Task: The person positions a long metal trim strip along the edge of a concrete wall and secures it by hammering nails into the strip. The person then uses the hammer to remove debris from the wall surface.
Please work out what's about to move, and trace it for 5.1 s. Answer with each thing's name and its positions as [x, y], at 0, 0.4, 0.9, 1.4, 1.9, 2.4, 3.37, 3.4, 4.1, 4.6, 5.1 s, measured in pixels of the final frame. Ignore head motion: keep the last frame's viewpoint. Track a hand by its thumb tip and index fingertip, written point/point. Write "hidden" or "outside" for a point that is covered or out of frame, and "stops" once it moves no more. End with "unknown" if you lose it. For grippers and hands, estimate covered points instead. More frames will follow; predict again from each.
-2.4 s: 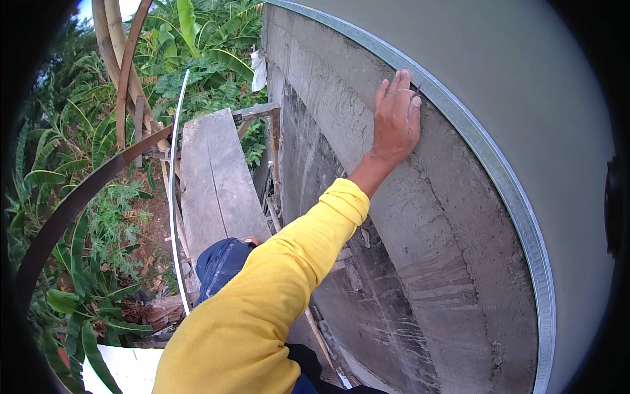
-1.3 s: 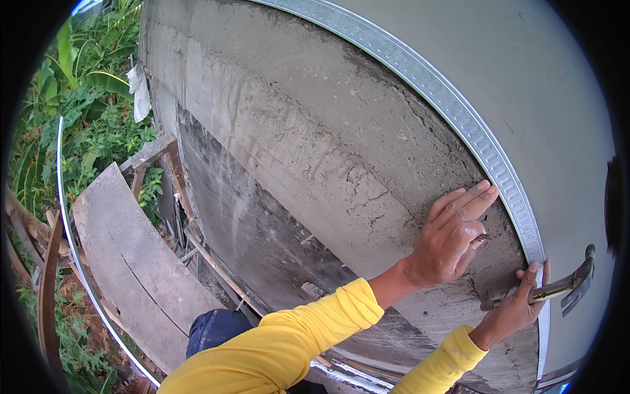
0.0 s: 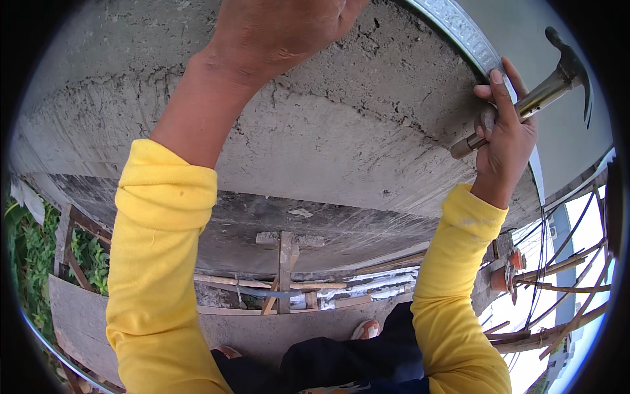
steel claw hammer: [539, 97] [532, 78] [501, 48] outside [495, 37] [544, 70] [553, 150] [547, 155] [488, 130] [493, 149] [500, 184]
long metal trim strip: [463, 34] outside [418, 24] [434, 35] [416, 14] outside [433, 33] [437, 35] [447, 40] [455, 49] [457, 48]
dark steel nail: hidden hidden outside outside [445, 8] [473, 18] hidden hidden [455, 30] [459, 37] [459, 35]
dark steel nail: hidden hidden outside outside outside outside outside outside outside [449, 6] [449, 3]
left hand: outside outside outside outside outside outside [436, 18]/[447, 11] [437, 19]/[449, 12] [430, 26]/[459, 23] [431, 28]/[456, 24] [431, 26]/[453, 22]
right hand: [496, 76]/[500, 64] [484, 65]/[485, 55] [473, 59]/[470, 48] [409, 1]/outside [443, 23]/[425, 23] [472, 28]/[455, 25] [519, 175]/[508, 132] [517, 187]/[508, 138] [463, 171]/[460, 144] [467, 169]/[461, 165] [463, 162]/[463, 162]

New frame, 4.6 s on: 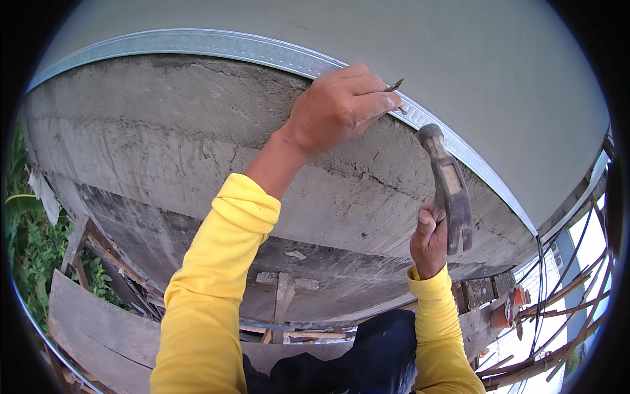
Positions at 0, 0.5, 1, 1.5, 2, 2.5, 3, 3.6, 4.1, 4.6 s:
steel claw hammer: [446, 189] [454, 216] [457, 188] [466, 215] [491, 319] [434, 153] [476, 218] [477, 191] [490, 186] [427, 217]
long metal trim strip: [411, 114] [414, 114] [413, 115] [411, 108] [405, 110] [388, 102] [400, 110] [386, 97] [273, 57] [273, 57]
dark steel nail: [395, 86] [395, 84] [393, 87] [394, 78] [385, 65] [383, 66] [387, 71] [378, 64] hidden hidden
left hand: [383, 107]/[398, 101] [383, 105]/[397, 99] [385, 105]/[392, 100] [390, 104]/[394, 97] [386, 94]/[400, 82] [384, 92]/[394, 82] [386, 91]/[398, 80] [382, 96]/[394, 82] [394, 206]/[409, 214] [358, 234]/[369, 229]
right hand: [421, 208]/[422, 206] [418, 203]/[423, 204] [426, 209]/[427, 206] [430, 210]/[432, 213] [448, 266]/[448, 234] [418, 186]/[428, 191] [436, 227]/[440, 210] [439, 211]/[439, 215] [436, 204]/[440, 183] [381, 222]/[375, 216]

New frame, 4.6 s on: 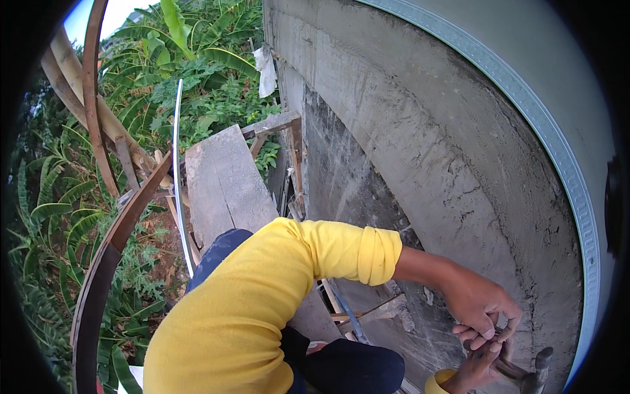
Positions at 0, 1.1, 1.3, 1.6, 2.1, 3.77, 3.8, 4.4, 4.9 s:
steel claw hammer: [519, 374] [472, 66] [422, 13] [423, 46] [438, 109] outside outside outside outside
long metal trim strip: [556, 148] [556, 148] [556, 148] [556, 148] [556, 148] outside outside outside outside
dark steel nail: hidden hidden hidden [374, 74] [397, 98] outside outside outside outside
left hand: [484, 336]/[491, 340] [369, 79]/[423, 76] [363, 68]/[394, 50] [367, 80]/[377, 73] [379, 92]/[394, 103] outside outside outside outside
right hand: [498, 343]/[500, 333] [415, 76]/[448, 100] [401, 57]/[429, 68] [400, 85]/[420, 95] [398, 98]/[408, 107] outside outside outside outside

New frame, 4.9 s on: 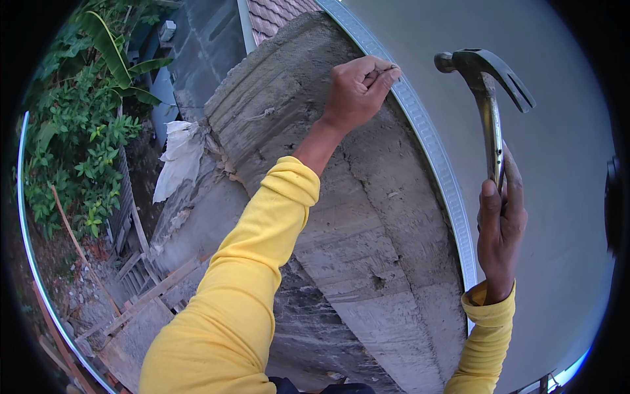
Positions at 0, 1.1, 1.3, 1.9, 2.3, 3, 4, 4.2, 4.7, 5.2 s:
steel claw hammer: [489, 116] [492, 139] [492, 152] [483, 159] [485, 159] [389, 237] [444, 322] [442, 311] [439, 386] [448, 296]
long metal trim strip: [439, 163] [444, 177] [446, 185] [445, 186] [446, 189] [452, 246] [458, 261] [459, 262] [464, 263] [463, 255]
dark steel nail: [388, 69] [402, 84] [415, 105] [416, 110] [416, 110] [410, 102] [488, 274] [483, 274] [483, 274] [478, 269]
left hand: [399, 73]/[395, 71] [408, 90]/[402, 87] [418, 108]/[415, 104] [420, 113]/[415, 108] [421, 115]/[414, 108] [394, 101]/[398, 94] [457, 251]/[466, 254] [454, 249]/[464, 253] [457, 253]/[468, 258] [453, 247]/[464, 253]
right hand: [486, 185]/[498, 149] [483, 206]/[498, 171] [482, 217]/[498, 183] [477, 222]/[494, 185] [479, 224]/[495, 187] [389, 295]/[427, 256] [421, 339]/[428, 335] [422, 331]/[431, 329] [430, 338]/[431, 335] [421, 317]/[430, 319]

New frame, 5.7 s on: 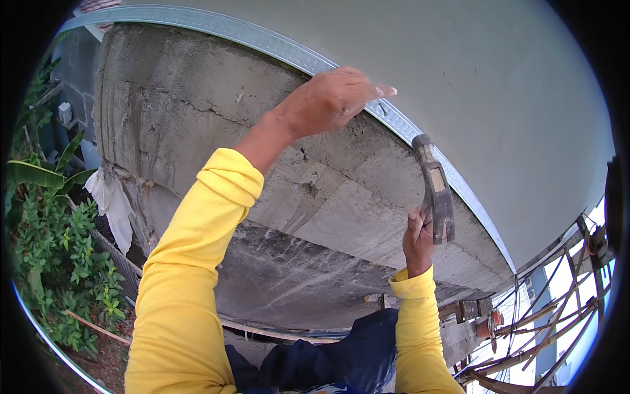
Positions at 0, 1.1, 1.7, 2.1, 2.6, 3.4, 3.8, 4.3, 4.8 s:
steel claw hammer: [433, 192] [448, 224] [425, 188] [455, 204] [351, 255] [180, 218] [100, 200] [118, 215] [103, 194]
long metal trim strip: [396, 120] [394, 126] [389, 122] [383, 116] [100, 76] stops
crumpled white plastic sheet: [111, 205] [111, 205] [111, 205] [111, 205] [111, 205] [126, 226] [134, 254] [133, 330] [140, 357]
left hand: [366, 105]/[392, 99] [372, 105]/[400, 94] [371, 104]/[401, 93] [365, 96]/[388, 86] [237, 247]/[232, 240] [133, 230]/[131, 237] [149, 281]/[151, 291] [138, 344]/[142, 352] [145, 361]/[147, 366]
right hand: [402, 213]/[413, 209] [413, 211]/[423, 206] [411, 191]/[422, 197] [422, 196]/[424, 207] [358, 268]/[370, 265] [198, 261]/[206, 261] [120, 224]/[129, 225] [132, 233]/[139, 226] [122, 216]/[129, 205]

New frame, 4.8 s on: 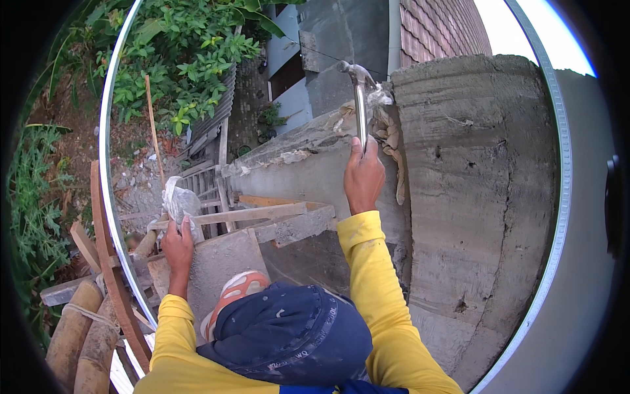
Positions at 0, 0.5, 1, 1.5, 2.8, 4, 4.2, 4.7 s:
steel claw hammer: [360, 103] [343, 95] [368, 95] [320, 116] [387, 96] [381, 113] [360, 86] [366, 94]
torn white plastic scrap: [379, 96] [321, 115] [342, 109] [332, 115] [324, 122] hidden hidden hidden
left hand: [186, 220]/[179, 221] [192, 219]/[185, 229] stops
right hand: [355, 142]/[364, 141] [349, 131]/[358, 130] [371, 129]/[379, 128] [333, 149]/[344, 147] [390, 122]/[397, 132] [386, 130]/[397, 139] [372, 118]/[385, 127] [379, 124]/[391, 133]

